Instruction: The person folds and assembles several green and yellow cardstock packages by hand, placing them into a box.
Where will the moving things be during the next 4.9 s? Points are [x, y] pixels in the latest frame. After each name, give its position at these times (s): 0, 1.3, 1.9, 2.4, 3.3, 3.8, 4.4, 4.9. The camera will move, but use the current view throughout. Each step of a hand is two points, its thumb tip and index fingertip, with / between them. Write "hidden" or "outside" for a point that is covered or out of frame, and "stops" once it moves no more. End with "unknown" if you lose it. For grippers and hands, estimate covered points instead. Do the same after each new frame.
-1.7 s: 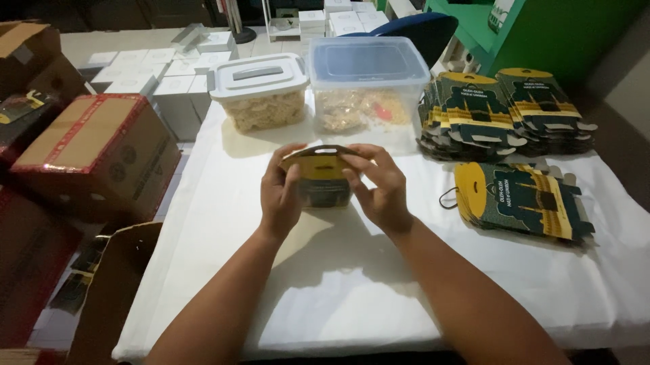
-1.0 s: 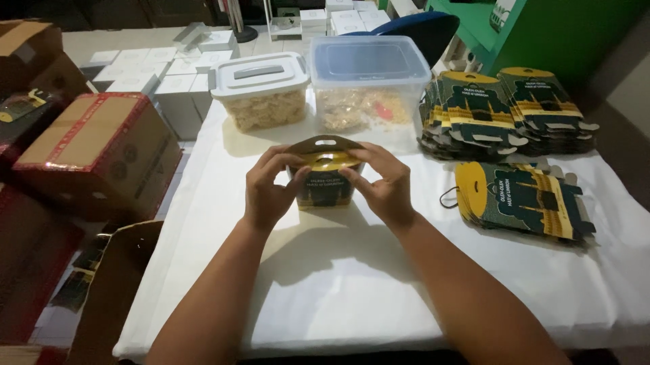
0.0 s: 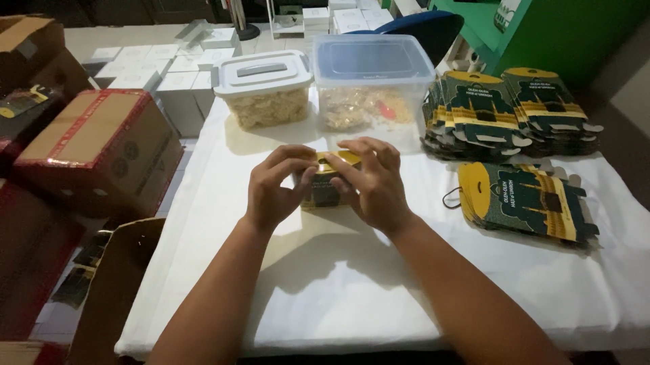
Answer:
green and yellow cardstock package: [325, 180] [156, 180] hidden hidden hidden hidden hidden hidden
green and yellow cardstock package: [526, 201] [526, 201] [526, 201] [520, 197] [359, 174] [329, 156] [328, 163] [334, 163]
left hand: [318, 167]/[315, 168] [173, 204]/[117, 186] [143, 187]/[125, 178] [342, 194]/[340, 171] [274, 154]/[328, 175] [312, 171]/[310, 156] [336, 192]/[293, 137] [343, 192]/[289, 134]
right hand: [332, 180]/[327, 157] [320, 213]/[317, 198] [325, 212]/[322, 190] [465, 212]/[482, 179] [380, 159]/[375, 154] [357, 161]/[352, 142] [344, 165]/[352, 129] [344, 174]/[345, 150]

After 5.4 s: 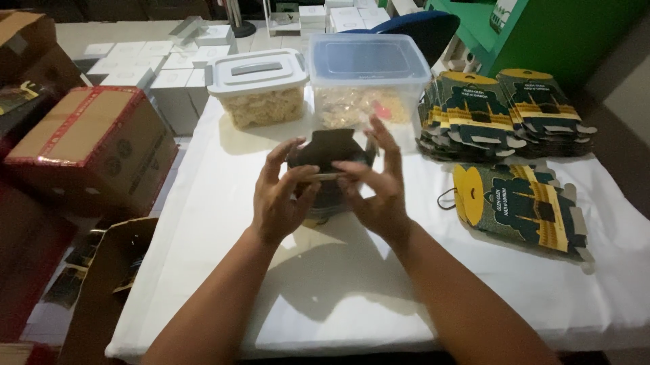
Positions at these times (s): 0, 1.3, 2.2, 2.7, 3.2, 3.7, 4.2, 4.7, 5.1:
green and yellow cardstock package: [328, 172] [332, 163] [335, 160] [341, 165] [337, 159] [328, 155] [323, 154] [326, 159] [338, 172]
left hand: [319, 180]/[316, 169] [337, 191]/[331, 169] [335, 201]/[332, 164] [318, 181]/[313, 143] [331, 191]/[336, 165] [330, 188]/[332, 172] [337, 197]/[323, 171] [315, 175]/[309, 155] [322, 188]/[332, 167]
right hand: [340, 177]/[333, 166] [324, 194]/[343, 162] [328, 196]/[342, 163] [366, 160]/[365, 145] [345, 183]/[340, 174] [336, 178]/[334, 169] [321, 201]/[326, 160] [348, 199]/[358, 160] [327, 184]/[340, 176]

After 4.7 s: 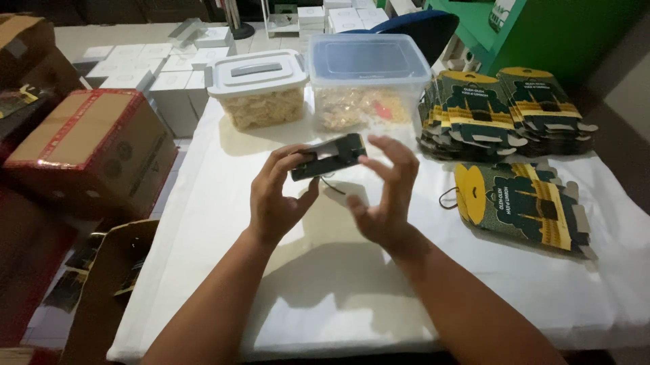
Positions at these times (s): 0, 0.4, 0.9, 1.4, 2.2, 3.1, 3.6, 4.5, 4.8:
green and yellow cardstock package: [327, 160] [339, 173] [337, 176] [331, 171] [322, 176] [313, 161] [333, 180] stops
left hand: [316, 176]/[310, 156] [324, 189]/[333, 168] [332, 191]/[334, 165] [324, 184]/[323, 172] [327, 198]/[326, 188] [295, 161]/[280, 132] [337, 221]/[327, 161] [333, 216]/[321, 174] [338, 211]/[327, 168]
right hand: [350, 199]/[359, 160] [328, 185]/[341, 177] [337, 175]/[341, 176] [351, 174]/[338, 157] [330, 184]/[323, 173] [328, 186]/[355, 148] [365, 210]/[341, 158] [338, 184]/[342, 145] [334, 195]/[361, 135]

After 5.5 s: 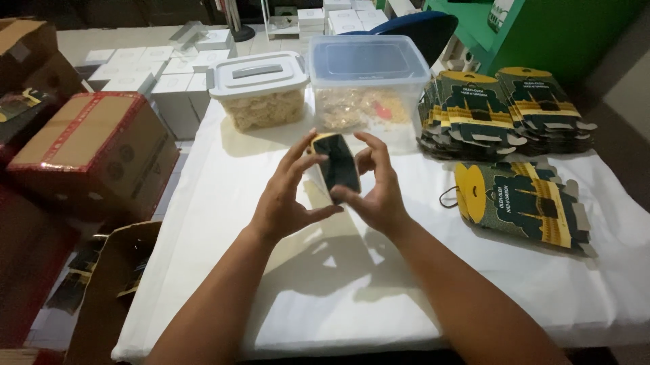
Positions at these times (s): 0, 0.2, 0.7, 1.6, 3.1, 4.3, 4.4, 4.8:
green and yellow cardstock package: [333, 170] [331, 159] [329, 166] [331, 175] [317, 169] [323, 180] stops
left hand: [342, 206]/[329, 157] [333, 197]/[324, 146] [339, 199]/[322, 158] [333, 200]/[315, 160] [334, 201]/[274, 127] [300, 178]/[293, 139] [299, 173]/[291, 141] [296, 166]/[294, 151]
right hand: [332, 191]/[360, 135] [331, 187]/[363, 132] [348, 176]/[357, 141] [334, 194]/[347, 147] [348, 167]/[336, 150] [344, 176]/[341, 170] [337, 179]/[337, 168] [341, 176]/[346, 154]

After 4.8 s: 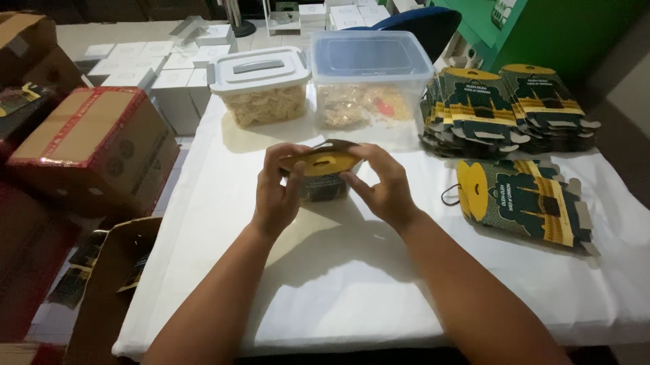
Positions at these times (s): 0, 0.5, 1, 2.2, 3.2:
green and yellow cardstock package: [323, 174] [324, 176] [322, 175] [106, 247] hidden
left hand: [298, 163]/[297, 148] [305, 163]/[298, 168] [306, 163]/[295, 163] [70, 236]/[78, 245] [341, 200]/[338, 181]
right hand: [343, 173]/[349, 151] [339, 177]/[350, 171] [341, 174]/[345, 161] [317, 232]/[309, 209] [528, 242]/[539, 204]

